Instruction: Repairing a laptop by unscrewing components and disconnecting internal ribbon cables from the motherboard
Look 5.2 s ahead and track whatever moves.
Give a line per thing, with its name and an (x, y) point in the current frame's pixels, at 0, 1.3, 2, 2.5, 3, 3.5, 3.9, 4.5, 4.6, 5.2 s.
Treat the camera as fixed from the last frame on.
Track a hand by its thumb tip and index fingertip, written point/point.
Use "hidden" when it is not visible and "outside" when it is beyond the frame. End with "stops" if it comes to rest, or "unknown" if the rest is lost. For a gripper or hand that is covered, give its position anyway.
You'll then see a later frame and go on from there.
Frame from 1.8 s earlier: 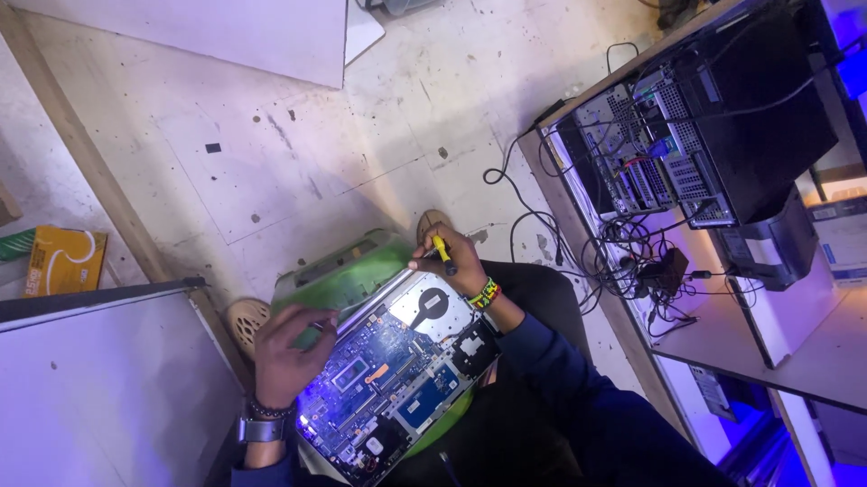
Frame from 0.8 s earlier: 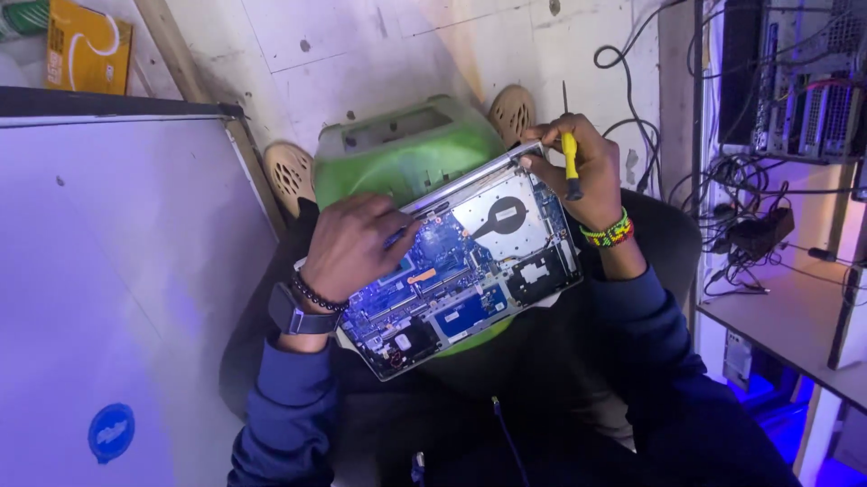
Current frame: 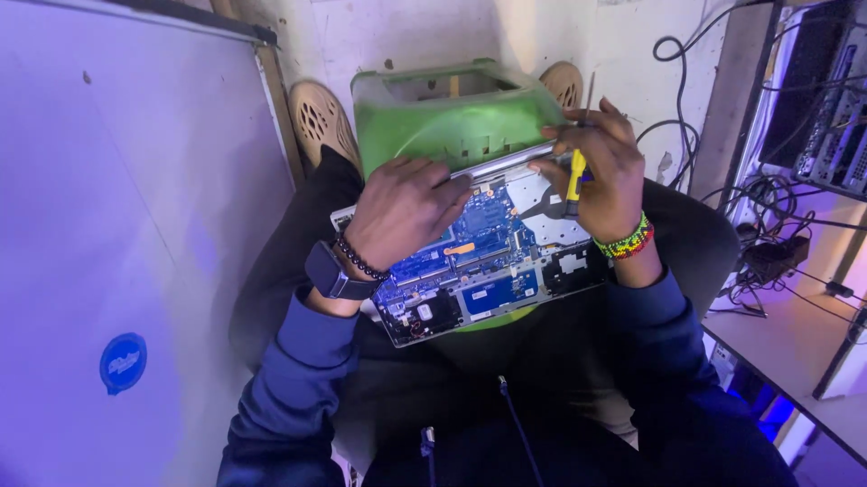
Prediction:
open silver laptop with blue motherboard: (477, 246) (484, 253) (484, 239) (491, 231) (486, 239) (493, 234) (489, 235) (491, 242) (489, 236) (495, 258)
yellow-handled screwdriver: (577, 169) (524, 203) (574, 253) (585, 256) (599, 268) (474, 316) (510, 344) (512, 304) (559, 294) (544, 305)
grey display ribbon cable: (482, 181) (489, 181) (484, 214) (484, 214) (484, 214) (484, 214) (484, 214) (484, 214) (484, 214) hidden
left hand: (466, 196)/(453, 198) (463, 207)/(467, 194) (419, 215)/(461, 197) (431, 184)/(433, 156) (422, 179)/(425, 153) (446, 156)/(443, 143) (436, 156)/(437, 140) (475, 203)/(478, 193) (471, 241)/(474, 231) (416, 365)/(409, 347)
right hand: (528, 157)/(558, 151) (528, 188)/(516, 188) (535, 236)/(528, 209) (559, 273)/(579, 275) (577, 284)/(602, 277) (489, 326)/(496, 314) (535, 341)/(528, 334) (545, 313)/(530, 302) (572, 304)/(572, 297) (566, 305)/(559, 302)

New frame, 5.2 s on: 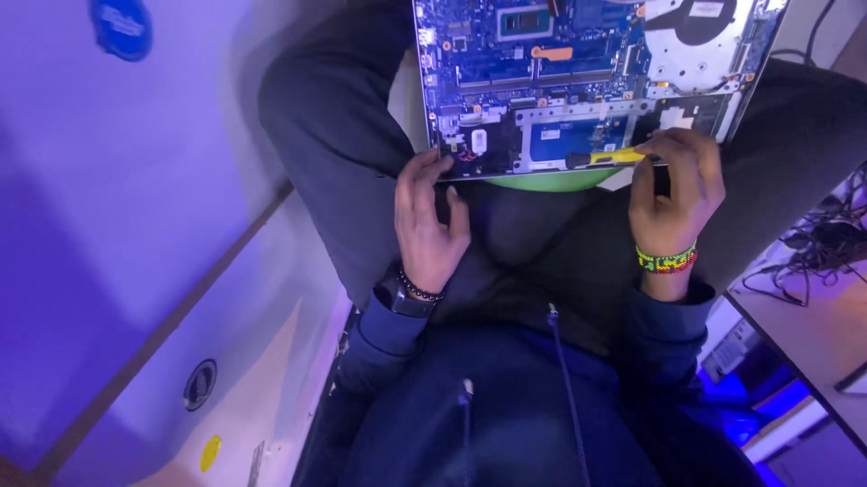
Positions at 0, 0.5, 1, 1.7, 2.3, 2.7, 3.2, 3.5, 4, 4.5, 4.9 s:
open silver laptop with blue motherboard: (585, 57) (587, 52) (561, 83) stops
yellow-handled screwdriver: (616, 157) (581, 134) (580, 114) stops
red and black speaker wire with white plug: (463, 154) (465, 151) (471, 122) (473, 117) (472, 118) (473, 114) (477, 113) (473, 109) (475, 106) stops
left hand: (445, 190)/(443, 160) (467, 154)/(464, 144) (466, 135)/(463, 128) (466, 127)/(460, 119) (464, 129)/(466, 122) (456, 124)/(464, 110) (465, 121)/(461, 106) (462, 115)/(460, 105) (469, 121)/(464, 108) (472, 114)/(465, 104) (472, 115)/(467, 101)
right hand: (650, 153)/(644, 144) (612, 138)/(605, 131) (501, 156)/(498, 145) (481, 118)/(482, 112) (481, 113)/(479, 107) (476, 111)/(494, 97) (481, 114)/(490, 108) (479, 102)/(482, 105) (478, 111)/(476, 106) (475, 100)/(476, 95) (478, 102)/(477, 97)

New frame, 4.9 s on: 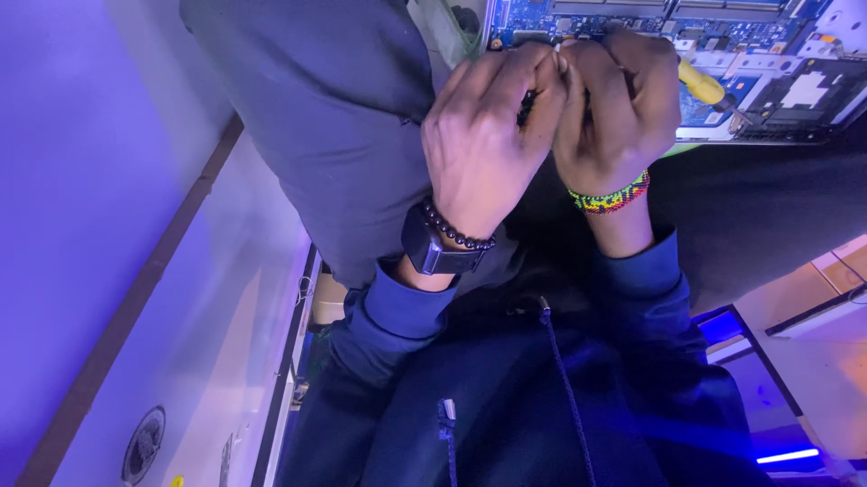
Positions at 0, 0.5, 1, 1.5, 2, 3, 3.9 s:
red and black speaker wire with white plug: (557, 50) (559, 50) (559, 50) (555, 49) (552, 64) (554, 54) (549, 66)
left hand: (551, 71)/(547, 46) (549, 71)/(549, 51) (550, 73)/(546, 70) (552, 72)/(547, 51) (538, 65)/(539, 43) (528, 84)/(550, 48) (542, 59)/(544, 36)

